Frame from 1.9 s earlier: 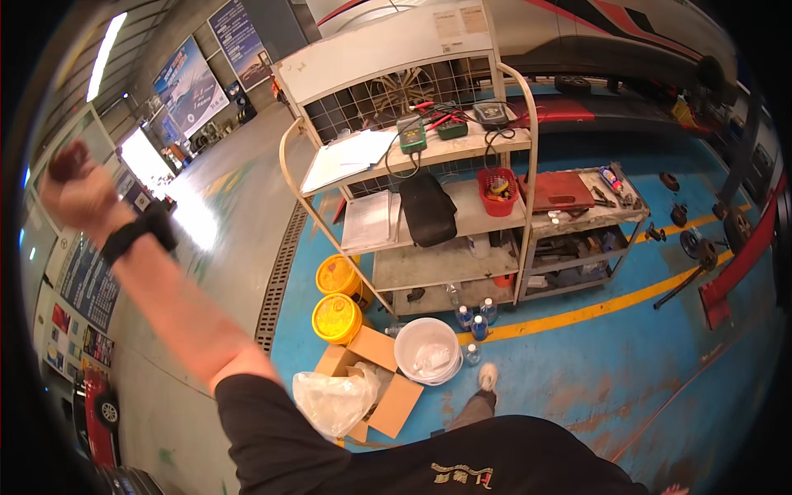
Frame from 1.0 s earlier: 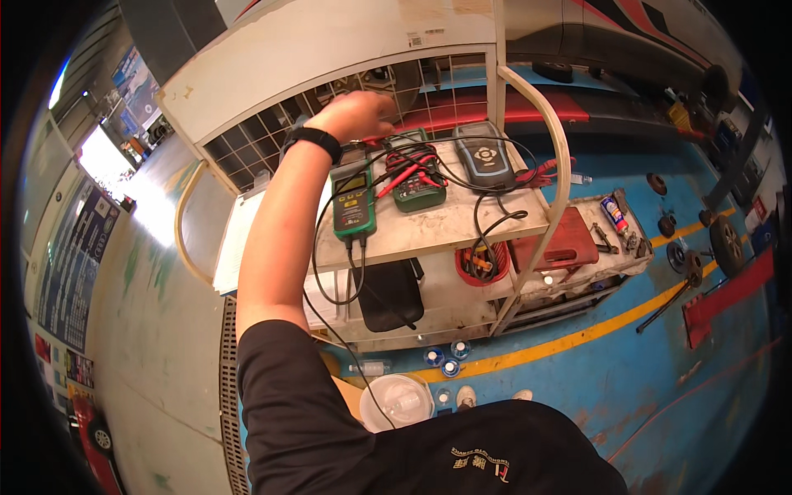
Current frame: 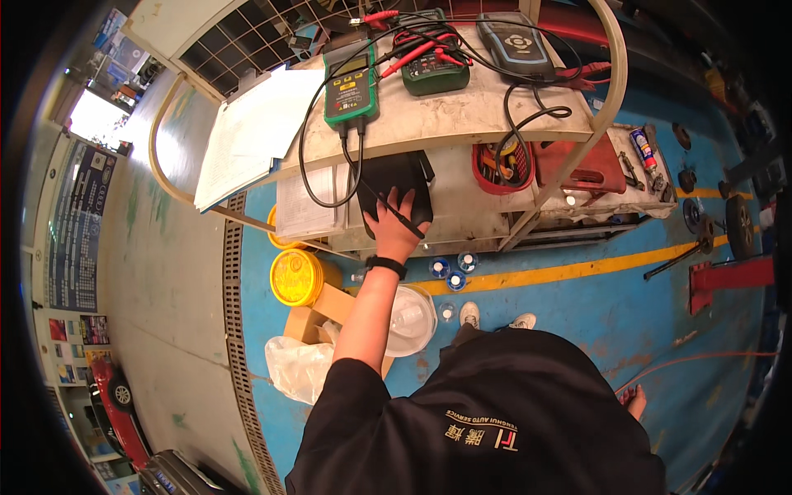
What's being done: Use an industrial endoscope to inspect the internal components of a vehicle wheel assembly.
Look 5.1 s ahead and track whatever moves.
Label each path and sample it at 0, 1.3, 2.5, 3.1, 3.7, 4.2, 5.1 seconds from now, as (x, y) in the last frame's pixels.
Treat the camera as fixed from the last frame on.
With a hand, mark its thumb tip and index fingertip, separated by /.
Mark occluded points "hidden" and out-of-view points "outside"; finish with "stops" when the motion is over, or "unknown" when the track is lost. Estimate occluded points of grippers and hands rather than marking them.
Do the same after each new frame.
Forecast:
black handheld endoscope with screen and probe cable: hidden hidden (337, 317) outside outside outside outside
black zippered carrying case: (395, 189) (362, 204) (361, 204) (361, 204) hidden hidden hidden
left hand: (423, 224)/(409, 192) (398, 199)/(374, 196) (379, 345)/(370, 338) outside outside outside outside
right hand: (641, 386)/(637, 386) (617, 395)/(613, 396) (622, 315)/(623, 321) (517, 268)/(521, 266) (342, 489)/(340, 486) outside outside

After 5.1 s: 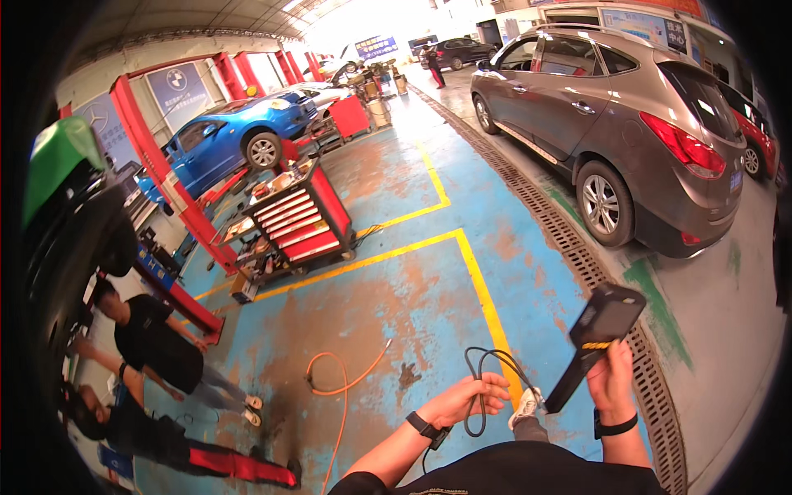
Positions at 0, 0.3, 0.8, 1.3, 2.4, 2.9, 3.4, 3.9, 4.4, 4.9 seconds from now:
black handheld endoscope with screen and probe cable: (598, 339) (572, 202) (469, 139) (470, 123) (440, 94) (417, 83) (402, 87) (401, 77) (399, 77) (410, 79)
left hand: (490, 386)/(506, 382) (474, 291)/(483, 289) (429, 208)/(437, 210) (427, 166)/(432, 169) (400, 119)/(398, 121) (424, 96)/(422, 95) (413, 89)/(412, 89) (411, 77)/(411, 79) (408, 77)/(407, 79) (413, 78)/(414, 79)
right hand: (616, 336)/(604, 330) (589, 193)/(575, 194) (477, 125)/(472, 123) (474, 113)/(474, 111) (441, 89)/(443, 88) (420, 82)/(421, 80) stops

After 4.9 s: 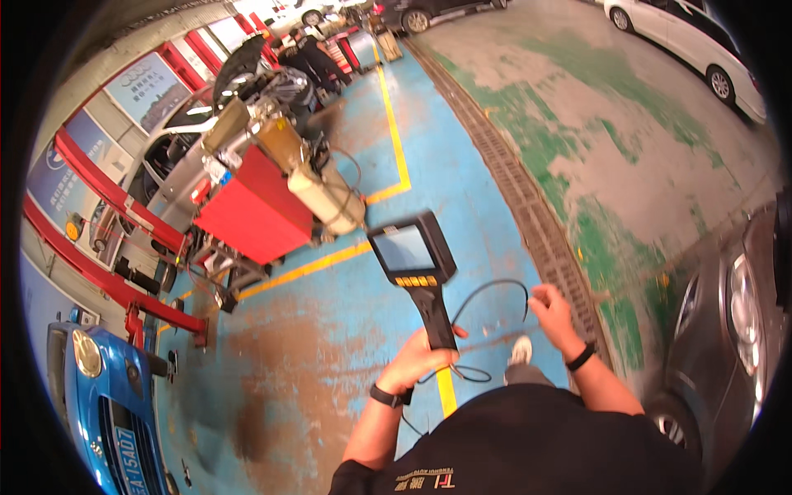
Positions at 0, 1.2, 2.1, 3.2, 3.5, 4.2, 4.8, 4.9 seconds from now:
black handheld endoscope with screen and probe cable: (417, 275) (338, 82) (380, 32) (426, 3) (439, 1) outside outside outside
left hand: (456, 359)/(461, 339) (370, 72)/(368, 72) (393, 39)/(393, 41) (436, 10)/(436, 11) (448, 7)/(448, 8) outside/(455, 2) outside outside
right hand: (532, 301)/(534, 293) (566, 112)/(566, 112) (506, 29)/(506, 31) (488, 0)/(485, 0) (499, 3)/(496, 4) outside stops

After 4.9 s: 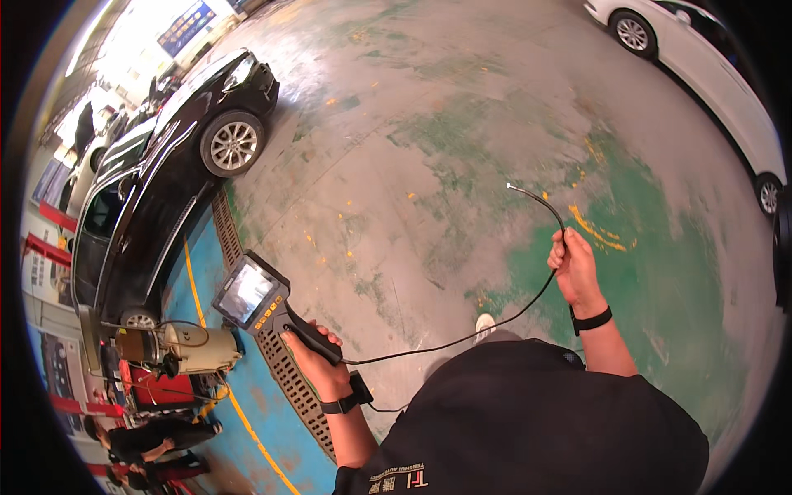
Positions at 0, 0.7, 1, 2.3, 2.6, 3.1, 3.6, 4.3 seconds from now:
black handheld endoscope with screen and probe cable: (266, 306) (261, 99) (285, 56) (301, 45) (291, 43) (269, 42) (258, 35) (249, 52)
left hand: (284, 333)/(311, 322) (271, 117)/(278, 121) (290, 72)/(296, 75) (308, 40)/(308, 42) (298, 37)/(297, 39) (275, 35)/(277, 37) (262, 37)/(263, 41) (249, 45)/(249, 47)
right hand: (570, 231)/(560, 238) (442, 58)/(434, 62) (433, 40)/(426, 44) (366, 16)/(368, 20) (347, 8)/(347, 11) (329, 10)/(330, 10) (295, 14)/(296, 16) (290, 23)/(290, 24)

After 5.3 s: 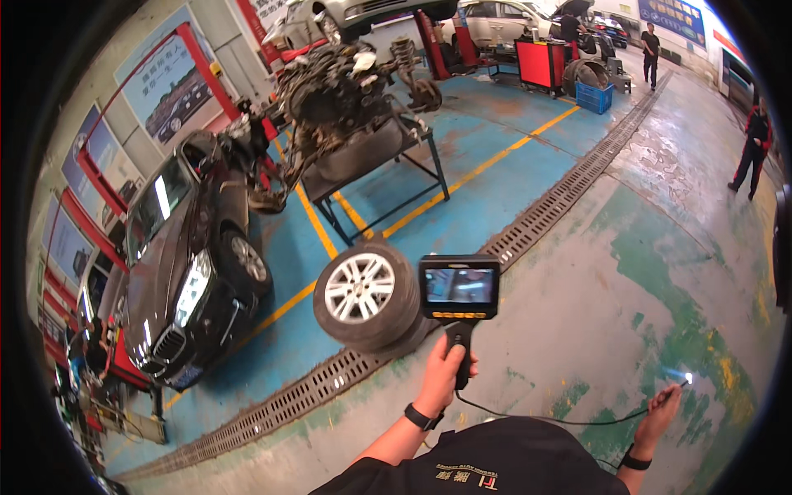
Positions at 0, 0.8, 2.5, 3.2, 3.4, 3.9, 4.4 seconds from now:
black handheld endoscope with screen and probe cable: (459, 309) (516, 121) (490, 55) (464, 56) (452, 57) (433, 53) (413, 40)
left hand: (460, 345)/(465, 341) (518, 139)/(514, 145) (493, 57)/(493, 61) (471, 54)/(469, 58) (459, 54)/(458, 58) (438, 52)/(436, 57) (413, 49)/(410, 53)
right hand: (680, 389)/(670, 392) (624, 144)/(621, 149) (539, 65)/(538, 65) (495, 57)/(493, 57) (483, 57)/(482, 57) (464, 54)/(462, 54) (448, 39)/(446, 39)

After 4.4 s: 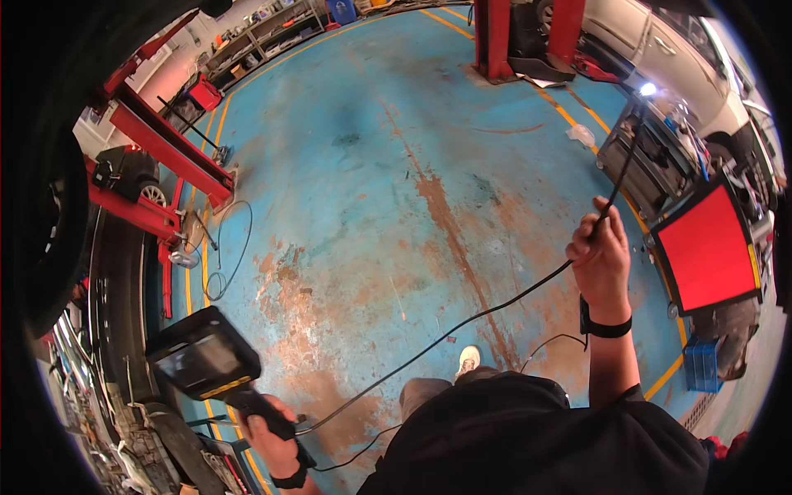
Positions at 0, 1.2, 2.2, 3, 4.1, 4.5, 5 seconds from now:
black handheld endoscope with screen and probe cable: (220, 380) outside outside outside outside stops
left hand: (249, 415)/(250, 387) (402, 5)/(420, 17) outside outside outside outside outside
right hand: (611, 223)/(599, 203) outside unknown

